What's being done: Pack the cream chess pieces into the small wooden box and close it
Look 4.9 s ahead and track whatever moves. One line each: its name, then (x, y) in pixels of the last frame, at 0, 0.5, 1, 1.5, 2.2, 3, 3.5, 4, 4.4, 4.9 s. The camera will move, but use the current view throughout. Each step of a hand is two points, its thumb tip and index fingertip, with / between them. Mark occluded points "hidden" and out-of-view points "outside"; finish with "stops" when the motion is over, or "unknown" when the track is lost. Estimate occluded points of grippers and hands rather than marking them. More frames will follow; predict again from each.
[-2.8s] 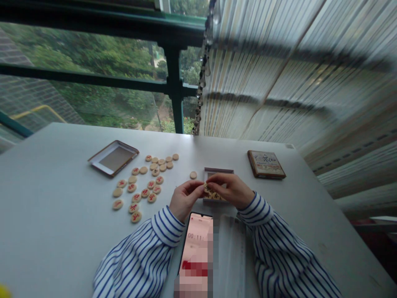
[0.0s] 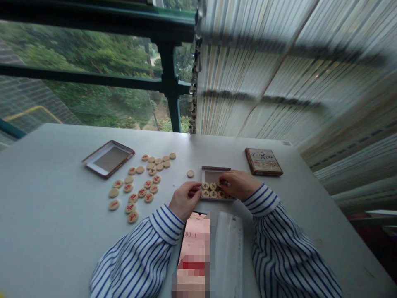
right hand: (221, 186)/(220, 183) (221, 186)/(220, 185) (222, 187)/(220, 185) (223, 188)/(220, 187) (223, 188)/(220, 187) (224, 188)/(220, 187) (218, 186)/(215, 181) (215, 188)/(212, 187) (223, 183)/(220, 180) (229, 194)/(227, 191)

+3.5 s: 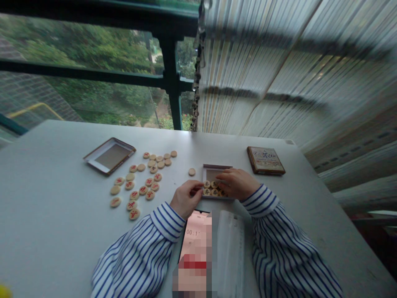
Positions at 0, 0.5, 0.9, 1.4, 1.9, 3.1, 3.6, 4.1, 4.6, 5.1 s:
right hand: (219, 184)/(216, 180) (217, 186)/(214, 185) (225, 182)/(222, 178) (230, 192)/(228, 190) (228, 192)/(226, 190) (227, 191)/(225, 190) (227, 191)/(224, 189) (225, 193)/(220, 190) (226, 190)/(222, 188) (228, 186)/(222, 181)

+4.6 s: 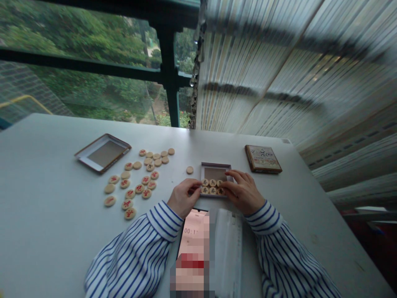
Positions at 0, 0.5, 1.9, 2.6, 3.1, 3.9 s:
left hand: (200, 189)/(203, 184) (200, 189)/(203, 184) (200, 190)/(203, 184) (190, 186)/(192, 178) (151, 176)/(152, 168) (149, 170)/(152, 165)
right hand: (225, 189)/(220, 186) (226, 184)/(220, 179) (235, 183)/(232, 177) (236, 174)/(232, 171) (202, 165)/(199, 165) (169, 170)/(169, 170)

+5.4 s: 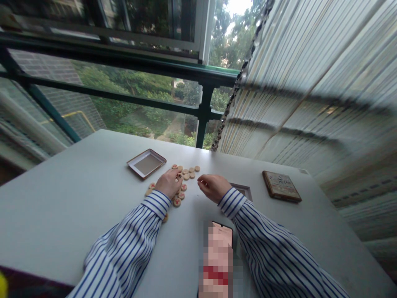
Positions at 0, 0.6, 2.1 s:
cream chess piece with black character: (180, 173) (187, 175) (220, 187)
left hand: (181, 178)/(182, 172) (189, 179)/(191, 172) (223, 192)/(219, 183)
right hand: (199, 183)/(198, 184) (211, 183)/(208, 182) (241, 191)/(236, 189)

